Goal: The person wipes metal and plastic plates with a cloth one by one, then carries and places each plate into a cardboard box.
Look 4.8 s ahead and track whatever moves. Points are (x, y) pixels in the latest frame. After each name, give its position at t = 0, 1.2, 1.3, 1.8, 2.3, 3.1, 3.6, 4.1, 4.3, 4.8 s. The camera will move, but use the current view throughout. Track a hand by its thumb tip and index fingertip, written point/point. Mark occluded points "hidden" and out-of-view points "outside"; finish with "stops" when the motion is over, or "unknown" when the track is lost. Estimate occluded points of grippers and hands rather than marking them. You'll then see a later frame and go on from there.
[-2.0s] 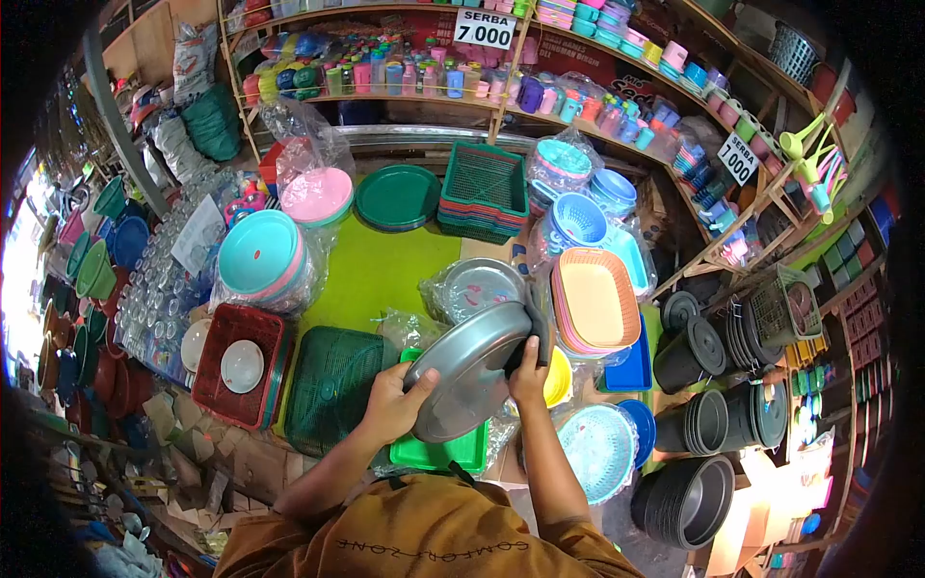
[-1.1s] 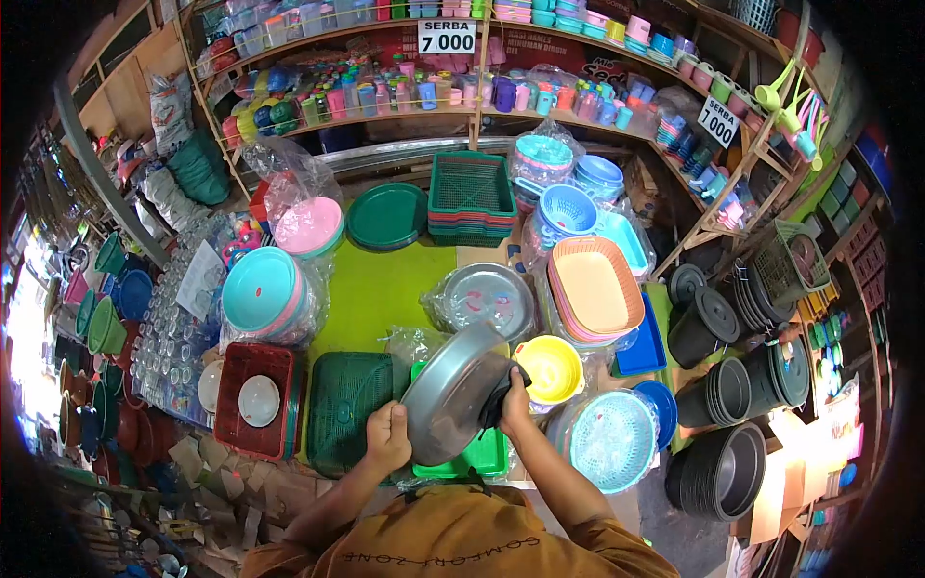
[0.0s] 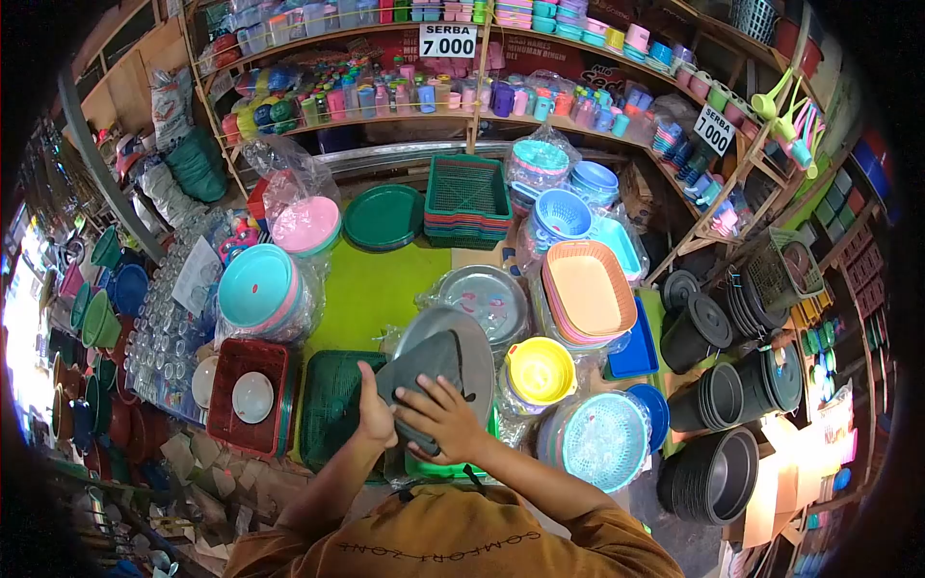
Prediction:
round gray tray with cartoon print: (444, 376) (456, 369) (443, 352) (456, 393) (446, 382) (463, 395) (472, 389) (467, 372) (495, 400) (513, 377)
dark gray cloth: (421, 381) (440, 373) (431, 391) (502, 341) (493, 393) (520, 345) (531, 380) (513, 407) (523, 387) (547, 415)
left hand: (360, 362)/(406, 357) (386, 364)/(416, 364) (365, 356)/(396, 355) (384, 374)/(415, 378) (366, 375)/(398, 376) (399, 385)/(424, 382) (404, 383)/(428, 378) (398, 362)/(426, 363) (434, 380)/(455, 381) (468, 398)/(467, 400)
right hand: (412, 440)/(399, 405) (412, 429)/(407, 377) (413, 455)/(396, 409) (468, 361)/(493, 318) (463, 431)/(474, 385) (491, 361)/(511, 322) (518, 389)/(543, 365) (485, 438)/(495, 401) (491, 409)/(506, 369) (580, 402)/(560, 398)

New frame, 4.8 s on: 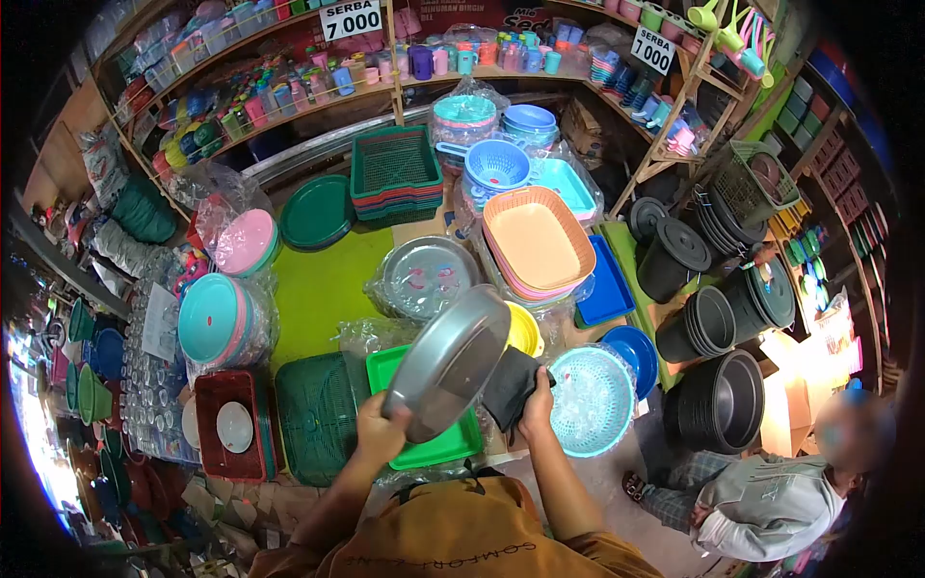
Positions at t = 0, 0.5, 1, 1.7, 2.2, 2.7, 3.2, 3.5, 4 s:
round gray tray with cartoon print: (448, 363) (442, 381) (437, 377) (443, 408) (459, 436) (537, 471) (644, 458) (689, 431) (708, 440)
dark gray cloth: (510, 387) (492, 428) (499, 439) (518, 431) (517, 488) (548, 544) (635, 523) (681, 493) (690, 504)
left hand: (400, 397)/(407, 396) (469, 446)/(445, 451) (441, 450)/(431, 441) (370, 425)/(375, 418) (386, 424)/(392, 414) (479, 437)/(484, 425) (608, 433)/(602, 417) (665, 412)/(655, 398) (697, 412)/(687, 404)
right hand: (542, 368)/(521, 366) (500, 386)/(493, 378) (508, 410)/(503, 395) (511, 426)/(508, 409) (513, 477)/(511, 470) (565, 526)/(567, 520) (655, 507)/(651, 502) (699, 474)/(692, 466) (708, 485)/(703, 475)

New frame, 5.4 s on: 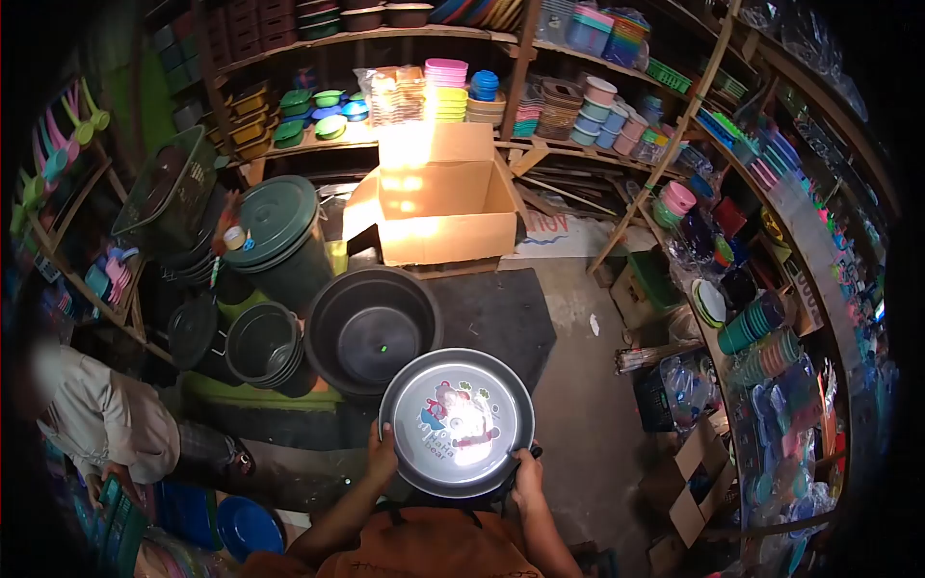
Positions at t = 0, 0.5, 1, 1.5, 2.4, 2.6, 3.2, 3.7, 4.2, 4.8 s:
round gray tray with cartoon print: (457, 422) (489, 361) (480, 273) (464, 219) (432, 193) (426, 217) (416, 240) (415, 234) (414, 225) (414, 225)
dark gray cloth: (525, 465) (543, 411) (533, 310) (517, 233) (474, 202) (466, 229) (449, 251) (452, 244) (451, 184) (439, 179)
left hand: (387, 423)/(388, 417) (426, 367)/(428, 363) (429, 283)/(432, 285) (424, 224)/(423, 226) (411, 210)/(402, 206) (407, 226)/(397, 225) (401, 251)/(388, 250) (405, 246)/(394, 248) (426, 187)/(420, 191) (409, 175)/(403, 177)
right hand: (518, 455)/(519, 438) (547, 381)/(549, 368) (531, 285)/(529, 280) (508, 228)/(508, 225) (465, 194)/(465, 190) (456, 221)/(458, 219) (442, 244)/(443, 239) (449, 239)/(454, 235) (453, 179)/(452, 180) (433, 157)/(429, 162)

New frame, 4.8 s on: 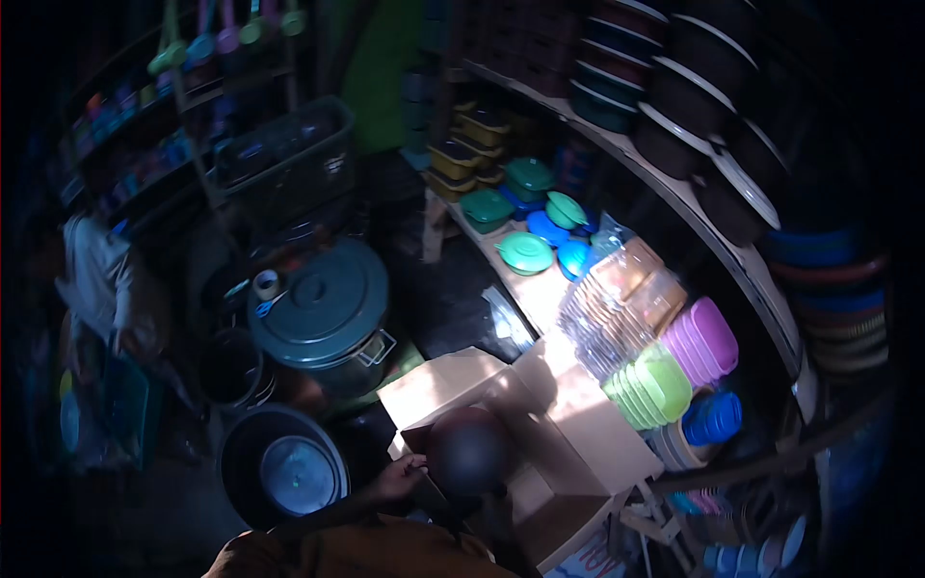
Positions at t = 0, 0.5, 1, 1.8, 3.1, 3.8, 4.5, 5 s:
dark gray cloth: (462, 504) (432, 501) (397, 507) (287, 535) (144, 522) (85, 492) (69, 482) hidden
left hand: (425, 471)/(428, 459) (392, 519)/(391, 509) (352, 548)/(346, 536) outside/(262, 570) (140, 564)/(142, 561) unknown
right hand: (477, 491)/(478, 481) (461, 507)/(456, 493) (410, 508)/(399, 496) (290, 535)/(285, 521) (142, 518)/(143, 517) (82, 490)/(85, 487) (66, 478)/(69, 478) unknown

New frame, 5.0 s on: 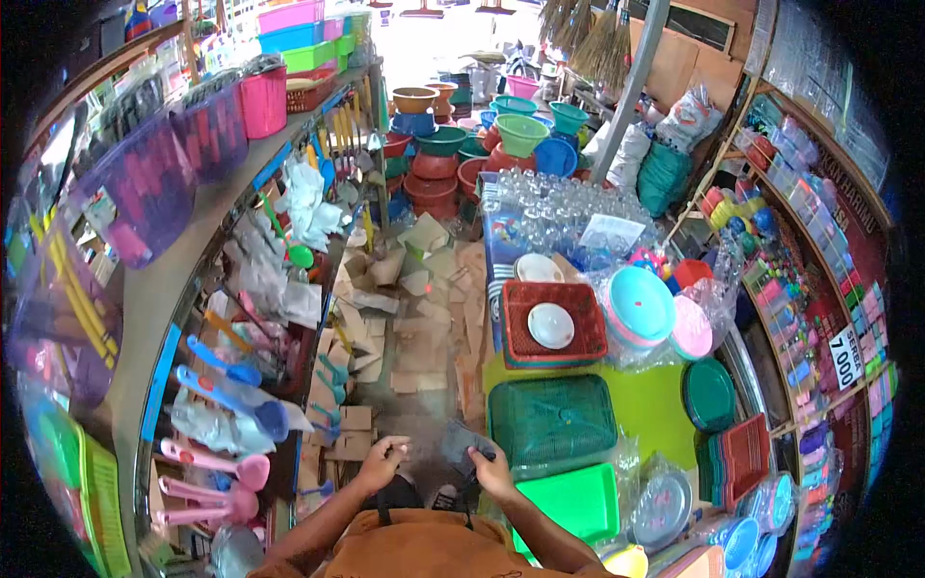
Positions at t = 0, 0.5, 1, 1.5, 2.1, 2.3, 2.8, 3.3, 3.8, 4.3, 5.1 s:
dark gray cloth: (464, 448) (482, 378) (527, 372) (578, 356) (651, 377) (652, 366) (620, 349) (622, 349) (604, 331) (652, 330) (629, 298)
round turquoise plastic tray: (642, 302) (642, 302) (642, 302) (642, 302) (642, 302) (633, 294) (638, 307) (641, 302) (638, 274) (635, 287) (643, 294)
left hand: (404, 449)/(407, 442) (424, 325)/(429, 323) (503, 303)/(508, 304) (567, 321)/(570, 313) (616, 301)/(613, 294) (615, 283)/(611, 273) (616, 287)/(615, 278) (616, 286)/(610, 279) (599, 252)/(600, 253) (598, 262)/(606, 268) (609, 263)/(619, 272)
right hand: (470, 449)/(475, 441) (494, 372)/(496, 374) (548, 365)/(547, 372) (600, 348)/(597, 354) (584, 364)/(590, 372) (631, 353)/(634, 366) (640, 338)/(641, 346) (641, 340)/(641, 349) (622, 330)/(625, 338) (639, 322)/(657, 327) (599, 287)/(628, 275)

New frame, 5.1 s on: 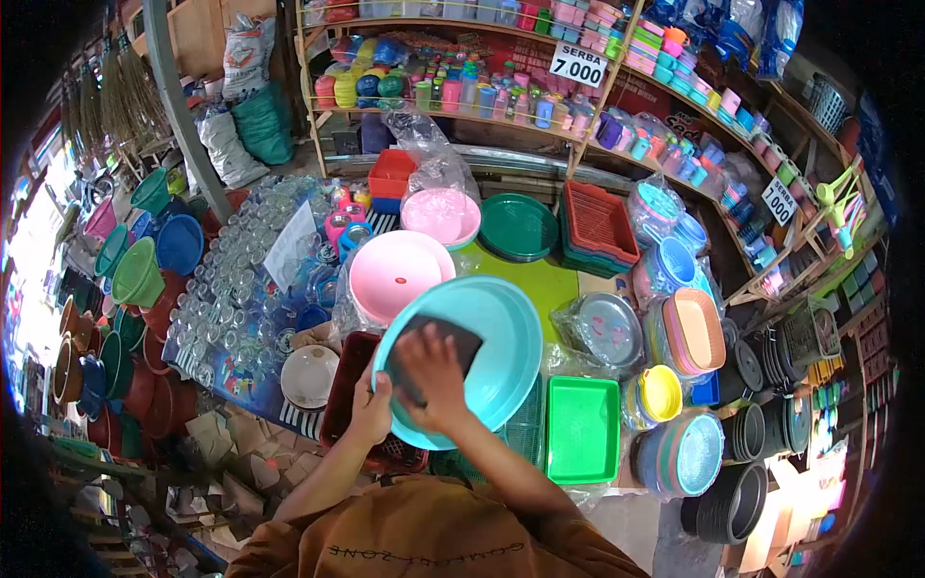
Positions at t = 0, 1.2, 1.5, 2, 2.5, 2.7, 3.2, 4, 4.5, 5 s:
dark gray cloth: (434, 357) (407, 426) (493, 378) (450, 452) (441, 397) (414, 407) (417, 408) (427, 400) (447, 388) (412, 401)
round turquoise plastic tray: (458, 361) (410, 358) (397, 365) (359, 313) (401, 333) (413, 327) (415, 317) (414, 314) (392, 334) (395, 319)
left hand: (383, 375)/(388, 347) (315, 386)/(336, 362) (297, 394)/(322, 368) (297, 357)/(291, 320) (319, 360)/(331, 328) (328, 356)/(337, 330) (327, 348)/(343, 328) (366, 339)/(357, 319) (338, 344)/(331, 317) (356, 369)/(342, 344)
right hand: (400, 389)/(401, 341) (405, 472)/(384, 430) (467, 420)/(471, 369) (482, 434)/(464, 430) (416, 424)/(421, 386) (389, 432)/(395, 396) (382, 435)/(392, 394) (408, 412)/(398, 388) (438, 412)/(427, 398) (404, 420)/(394, 398)

